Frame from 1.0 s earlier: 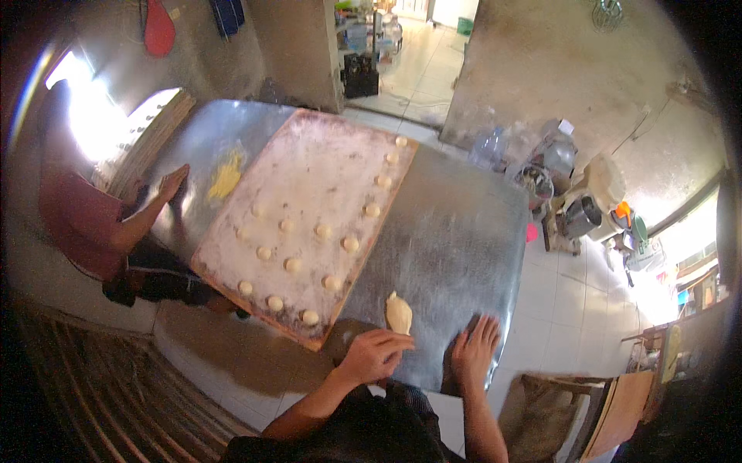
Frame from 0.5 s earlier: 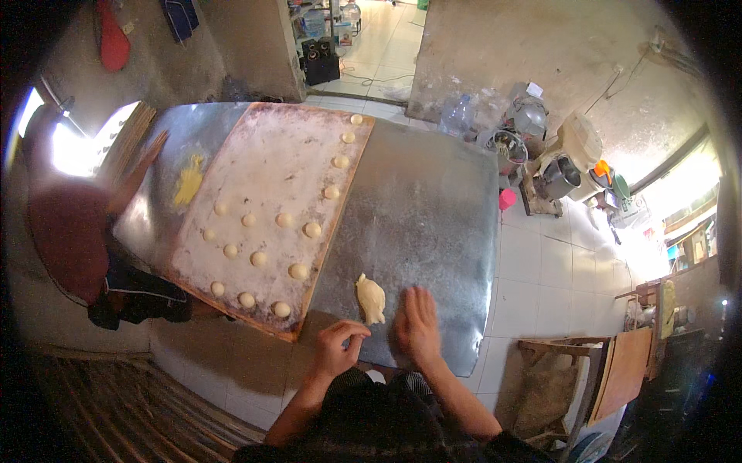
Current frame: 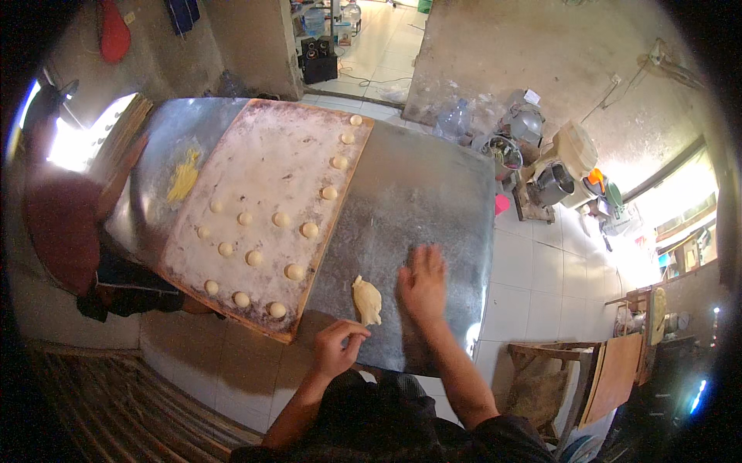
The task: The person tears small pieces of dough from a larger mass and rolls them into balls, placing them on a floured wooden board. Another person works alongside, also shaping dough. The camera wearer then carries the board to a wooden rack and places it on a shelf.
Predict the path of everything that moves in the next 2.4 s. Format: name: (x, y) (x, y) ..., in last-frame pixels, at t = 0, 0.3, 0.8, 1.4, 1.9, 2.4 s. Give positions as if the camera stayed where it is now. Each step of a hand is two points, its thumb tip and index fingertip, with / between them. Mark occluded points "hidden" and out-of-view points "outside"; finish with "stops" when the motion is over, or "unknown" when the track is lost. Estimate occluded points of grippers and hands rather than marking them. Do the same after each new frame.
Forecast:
elongated piece of pale dough: (366, 301) (366, 301) (385, 290) (381, 291) (368, 293) (356, 296)
left hand: (361, 337)/(366, 336) (359, 330)/(361, 324) (403, 311)/(396, 293) (391, 318)/(390, 307) (399, 323)/(391, 323) (401, 325)/(399, 314)
right hand: (409, 273)/(423, 251) (417, 274)/(427, 255) (321, 224)/(326, 214) (407, 309)/(389, 325) (389, 330)/(378, 340) (409, 295)/(421, 274)

